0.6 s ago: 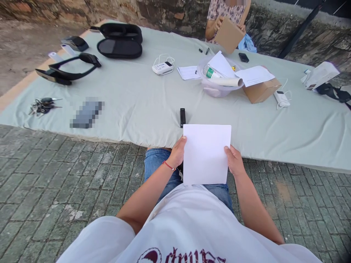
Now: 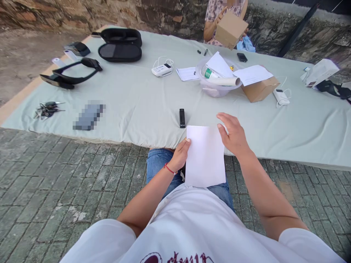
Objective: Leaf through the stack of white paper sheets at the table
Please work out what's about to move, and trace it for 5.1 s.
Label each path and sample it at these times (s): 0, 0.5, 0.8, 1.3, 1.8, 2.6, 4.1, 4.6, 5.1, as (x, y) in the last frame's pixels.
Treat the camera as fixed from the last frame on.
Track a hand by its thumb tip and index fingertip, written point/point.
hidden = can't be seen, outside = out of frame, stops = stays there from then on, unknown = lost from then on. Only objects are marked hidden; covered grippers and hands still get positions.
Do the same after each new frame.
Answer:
left hand: (190, 139)/(195, 137) (194, 140)/(199, 139) (194, 142)/(201, 139) (194, 141)/(198, 142) (194, 142)/(200, 142) (195, 142)/(200, 146) (193, 145)/(199, 147) (194, 145)/(200, 146) (197, 155)/(201, 155)
right hand: (220, 126)/(217, 116) (194, 132)/(191, 129) (196, 131)/(195, 134) (197, 135)/(199, 138) (194, 133)/(197, 137) (196, 134)/(196, 135) (195, 135)/(198, 139) (193, 136)/(196, 139) (202, 124)/(205, 130)

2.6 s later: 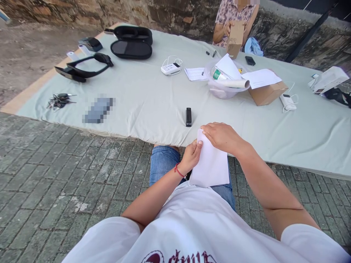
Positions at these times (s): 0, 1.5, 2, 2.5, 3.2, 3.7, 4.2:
left hand: (202, 141)/(206, 145) (200, 143)/(205, 146) (201, 144)/(206, 145) (203, 154)/(206, 154) (192, 153)/(190, 158) (192, 154)/(193, 155) (192, 154)/(193, 156)
right hand: (204, 133)/(203, 133) (203, 134)/(204, 138) (201, 134)/(203, 137) (209, 123)/(211, 130) (217, 130)/(217, 134) (221, 132)/(219, 133) (224, 130)/(223, 132)

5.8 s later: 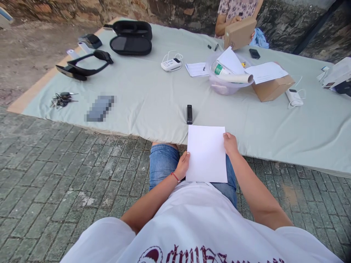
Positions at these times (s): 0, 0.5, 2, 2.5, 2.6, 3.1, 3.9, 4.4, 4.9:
stack of white paper sheets: (207, 153) (207, 153) (211, 151) stops
left hand: (191, 152)/(191, 152) (191, 152)/(192, 154) (189, 141)/(192, 144) (190, 133)/(189, 137) (188, 133)/(189, 135) (184, 133)/(188, 134) (185, 133)/(187, 141) (187, 131)/(187, 136) (188, 129)/(187, 134)

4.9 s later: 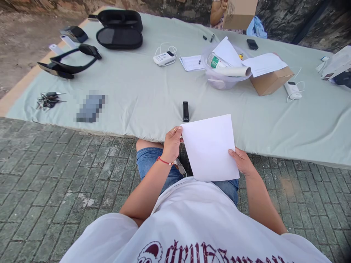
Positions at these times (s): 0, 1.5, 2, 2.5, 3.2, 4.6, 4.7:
left hand: (184, 127)/(183, 133) (188, 150)/(188, 157) (189, 163)/(186, 168) (186, 157)/(185, 158) (187, 129)/(191, 131) (188, 131)/(190, 132) (187, 133)/(188, 133)
right hand: (229, 151)/(223, 147) (222, 145)/(219, 145) (223, 145)/(221, 145) (225, 146)/(221, 143) (230, 155)/(224, 149) (229, 152)/(223, 149) (225, 152)/(220, 150)

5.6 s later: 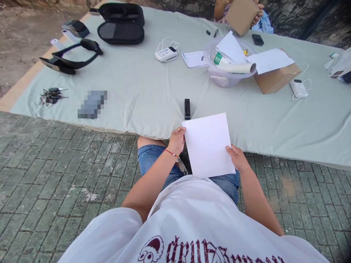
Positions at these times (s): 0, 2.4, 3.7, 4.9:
stack of white paper sheets: (209, 145) (205, 141) (212, 151) (219, 149)
right hand: (227, 147)/(222, 144) (219, 140)/(216, 140) (225, 151)/(221, 151) (236, 154)/(235, 152)

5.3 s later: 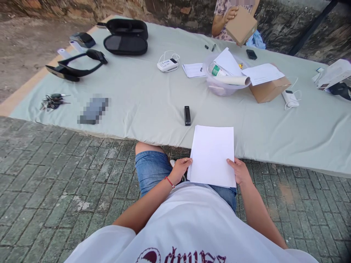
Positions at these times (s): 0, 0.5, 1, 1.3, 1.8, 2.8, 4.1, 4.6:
right hand: (227, 160)/(226, 157) (228, 161)/(228, 161) (231, 160)/(231, 161) (229, 160)/(230, 160) (228, 161)/(228, 160) (229, 160)/(228, 160) (230, 161)/(229, 160) (239, 159)/(239, 165)

